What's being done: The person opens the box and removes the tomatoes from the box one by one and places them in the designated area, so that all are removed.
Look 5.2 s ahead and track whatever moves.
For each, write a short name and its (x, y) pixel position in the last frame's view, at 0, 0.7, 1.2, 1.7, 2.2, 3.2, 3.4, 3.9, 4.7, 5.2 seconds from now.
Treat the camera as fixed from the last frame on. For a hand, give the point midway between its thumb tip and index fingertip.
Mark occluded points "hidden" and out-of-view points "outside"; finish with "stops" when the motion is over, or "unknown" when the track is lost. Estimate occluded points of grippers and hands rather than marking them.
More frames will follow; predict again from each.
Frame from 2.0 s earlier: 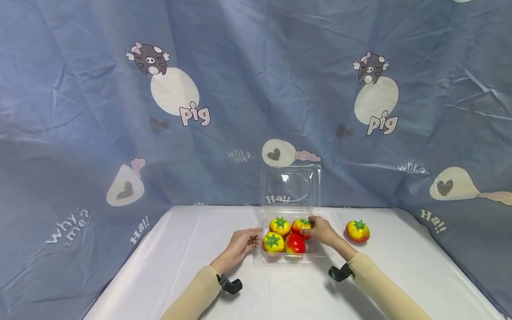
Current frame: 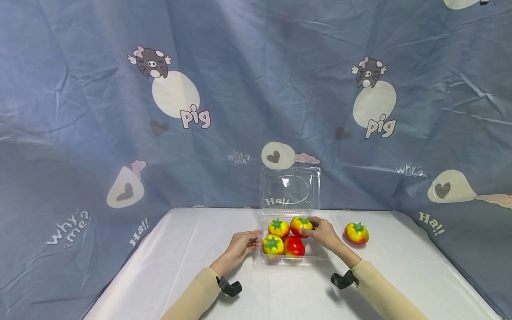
yellow-red tomato with green stem: (301, 227) (302, 226) (303, 225) (306, 226) (312, 229) (326, 235) (331, 238) (343, 245) (360, 251) (366, 251)
right hand: (298, 225) (299, 225) (300, 223) (303, 224) (308, 225) (324, 231) (328, 235) (341, 243) (358, 248) (363, 248)

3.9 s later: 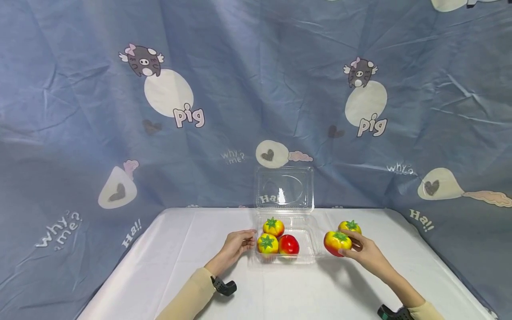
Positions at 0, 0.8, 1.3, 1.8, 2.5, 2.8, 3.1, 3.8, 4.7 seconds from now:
yellow-red tomato with green stem: (337, 243) (353, 248) (358, 248) stops
right hand: (334, 240) (351, 245) (356, 245) (356, 247) (357, 246) (357, 246) (357, 246) (361, 245) (362, 236)

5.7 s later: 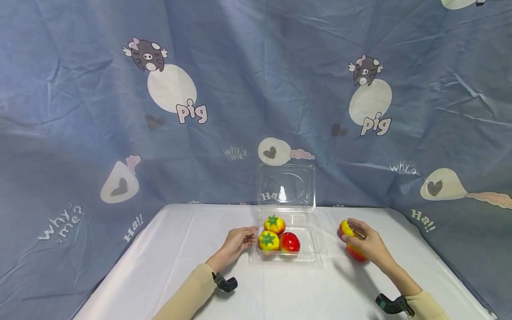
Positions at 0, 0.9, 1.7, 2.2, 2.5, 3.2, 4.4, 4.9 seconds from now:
right hand: (340, 228) (308, 229) (293, 231) (287, 236) (282, 238) stops

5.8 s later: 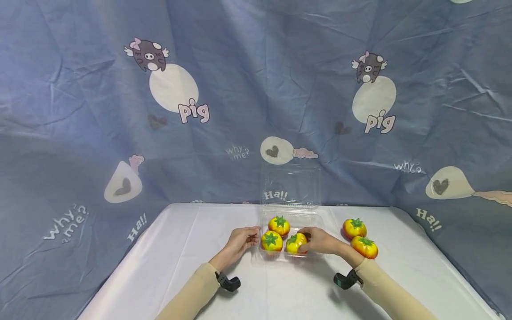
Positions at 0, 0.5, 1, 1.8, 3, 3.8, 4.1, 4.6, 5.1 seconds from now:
yellow-red tomato with green stem: (297, 244) (295, 243) (295, 241) (297, 238) (312, 235) (325, 242) (330, 246) (340, 255) (355, 262)
right hand: (292, 242) (292, 241) (291, 239) (294, 236) (309, 233) (323, 240) (327, 243) (337, 252) (353, 260)

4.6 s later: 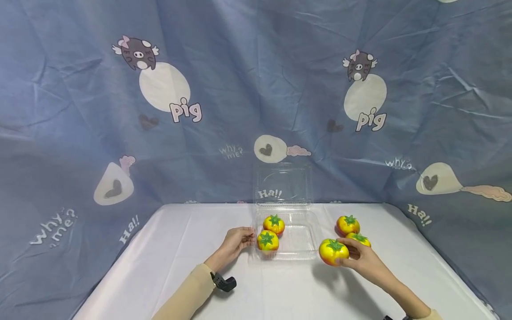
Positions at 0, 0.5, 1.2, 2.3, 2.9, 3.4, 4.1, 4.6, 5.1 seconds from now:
yellow-red tomato with green stem: (334, 252) (349, 258) (365, 263) (367, 265) stops
right hand: (331, 249) (347, 257) (362, 262) (364, 262) (366, 263) (369, 262) (373, 254) (372, 248) (368, 239)

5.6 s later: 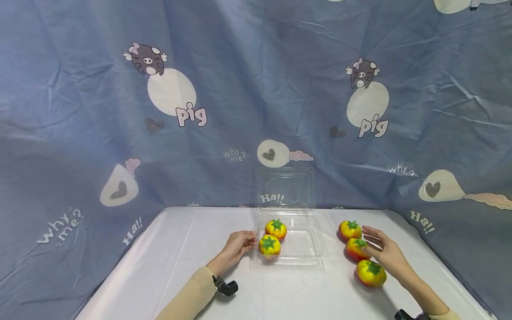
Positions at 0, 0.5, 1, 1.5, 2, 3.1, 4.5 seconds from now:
right hand: (356, 237) (333, 233) (316, 229) (299, 229) (285, 233) (269, 241) (265, 244)

